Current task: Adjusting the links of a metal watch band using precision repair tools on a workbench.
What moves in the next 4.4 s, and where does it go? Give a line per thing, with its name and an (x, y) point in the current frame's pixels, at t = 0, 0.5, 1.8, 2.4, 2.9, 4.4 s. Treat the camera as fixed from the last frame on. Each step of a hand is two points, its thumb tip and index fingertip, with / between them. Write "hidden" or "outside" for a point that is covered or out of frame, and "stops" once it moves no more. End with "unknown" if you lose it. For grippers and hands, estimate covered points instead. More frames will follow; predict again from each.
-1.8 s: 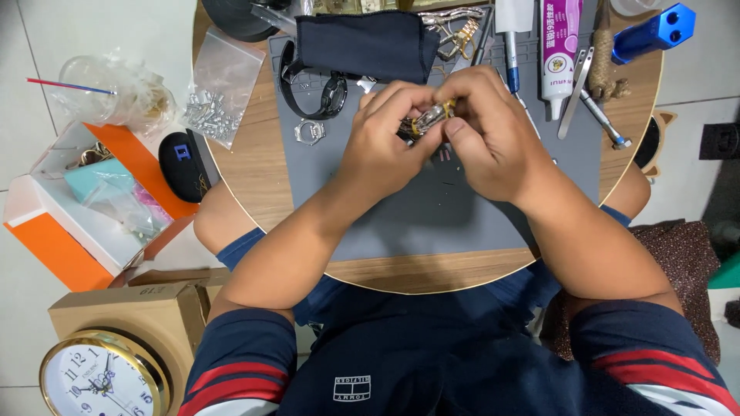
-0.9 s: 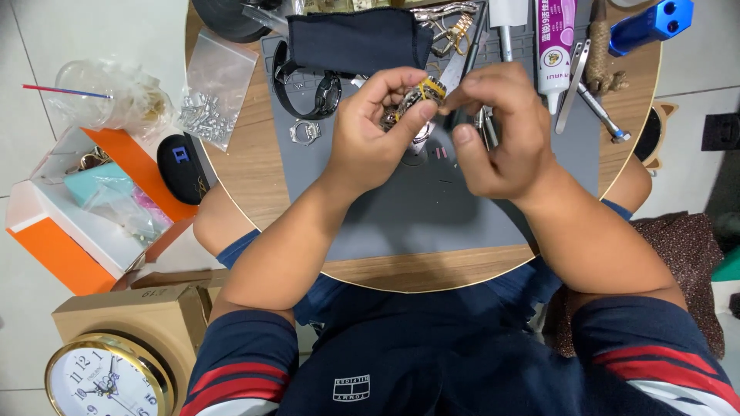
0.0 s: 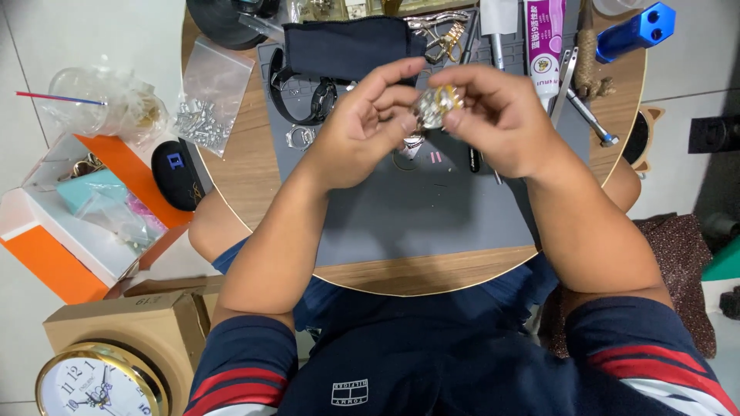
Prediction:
metal watch with yellow bands around it: (437, 105) (456, 78) (429, 107) (361, 48) (385, 100) (417, 112)
left hand: (414, 120)/(420, 65) (412, 114)/(423, 79) (419, 122)/(427, 123) (357, 71)/(365, 60) (363, 77)/(408, 110) (394, 93)/(407, 125)
right hand: (444, 117)/(434, 83) (485, 75)/(471, 42) (443, 114)/(426, 83) (437, 91)/(430, 80) (440, 89)/(437, 86) (432, 167)/(436, 141)

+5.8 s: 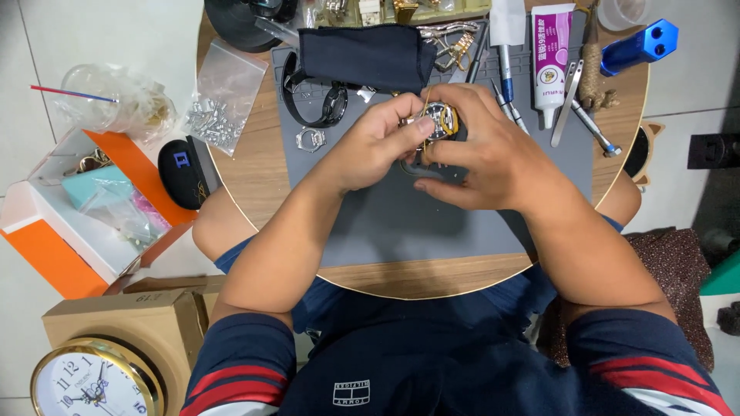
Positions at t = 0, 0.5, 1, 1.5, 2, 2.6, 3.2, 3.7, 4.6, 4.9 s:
metal watch with yellow bands around it: (436, 121) (430, 113) (409, 120) (410, 147) (427, 175) (425, 137) (428, 131) (425, 106) (424, 100) (409, 108)
thin yellow rubber band: (425, 148) (422, 140) (419, 170) (450, 151) (442, 147) (459, 125) (458, 124) (443, 128) (421, 134) (406, 141)
left hand: (431, 122)/(425, 135) (410, 110)/(410, 123) (391, 115)/(412, 128) (388, 145)/(418, 150) (414, 177)/(431, 168) (413, 142)/(420, 133) (428, 146)/(421, 126) (431, 119)/(431, 88) (405, 104)/(417, 100) (384, 109)/(404, 107)
right hand: (415, 179)/(425, 160) (415, 179)/(429, 154) (431, 213)/(452, 197) (491, 144)/(479, 162) (493, 116)/(462, 143) (532, 146)/(438, 108) (528, 169)/(434, 108) (436, 158)/(430, 143) (424, 147)/(419, 143) (405, 190)/(410, 154)

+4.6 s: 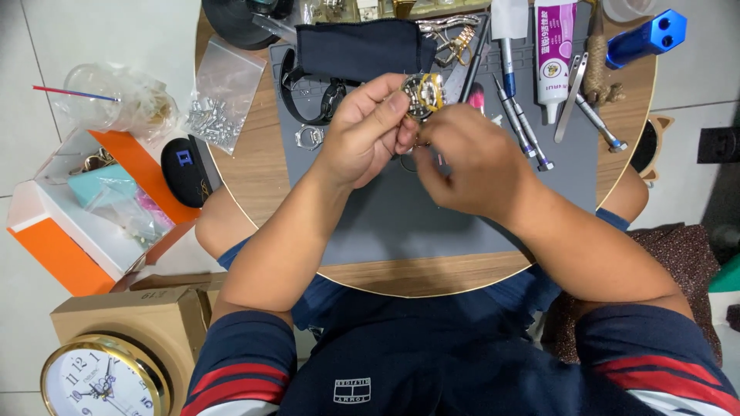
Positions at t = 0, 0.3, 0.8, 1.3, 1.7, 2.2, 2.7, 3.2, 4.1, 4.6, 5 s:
metal watch with yellow bands around it: (422, 95) (406, 103) (410, 127) (404, 143) (421, 124) (405, 106) (420, 109) (430, 90) (418, 78) (418, 85) (417, 95)
thin yellow rubber band: (419, 129) (404, 136) (395, 169) (440, 130) (448, 103) (441, 104) (435, 105) (428, 107) (417, 109) (411, 119) hidden
left hand: (402, 99)/(415, 95) (381, 104)/(402, 102) (387, 117)/(416, 122) (384, 137)/(417, 133) (399, 127)/(419, 113) (426, 116)/(426, 82) (429, 113)/(439, 85) (427, 115)/(437, 77) (397, 96)/(409, 64) (391, 97)/(412, 72) (391, 102)/(419, 80)
right hand: (422, 143)/(416, 139) (403, 187)/(407, 151) (401, 200)/(396, 193) (495, 104)/(459, 68) (580, 139)/(514, 17) (465, 193)/(489, 57) (453, 175)/(486, 46) (455, 180)/(466, 76) (435, 136)/(445, 125) (412, 161)/(422, 137) (402, 141)/(414, 129)

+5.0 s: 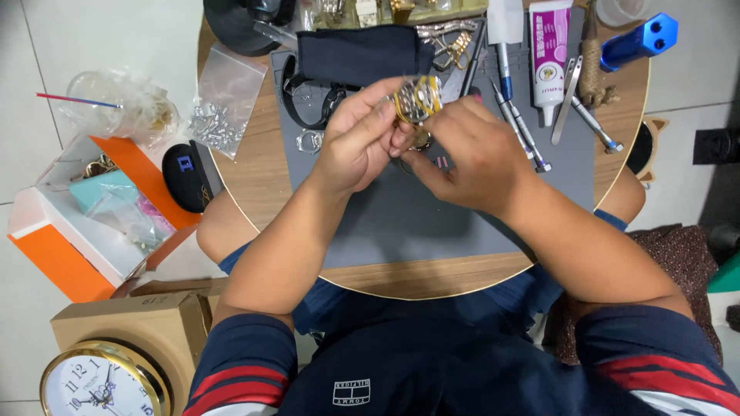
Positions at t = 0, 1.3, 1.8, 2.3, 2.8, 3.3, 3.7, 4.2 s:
metal watch with yellow bands around it: (416, 99) (410, 136) (415, 131) (427, 135) (416, 116) (422, 115) (418, 110) (427, 114)
thin yellow rubber band: hidden (421, 166) (431, 150) (433, 144) (435, 139) hidden hidden hidden
left hand: (391, 107)/(418, 85) (382, 135)/(425, 118) (389, 133)/(433, 112) (405, 137)/(435, 120) (393, 122)/(420, 98) (399, 127)/(422, 98) (397, 119)/(412, 88) (404, 117)/(422, 99)
right hand: (402, 144)/(413, 133) (426, 196)/(434, 180) (444, 133)/(446, 161) (491, 109)/(459, 82) (457, 135)/(462, 122) (505, 120)/(489, 22) (530, 140)/(515, 19) (442, 120)/(455, 100)

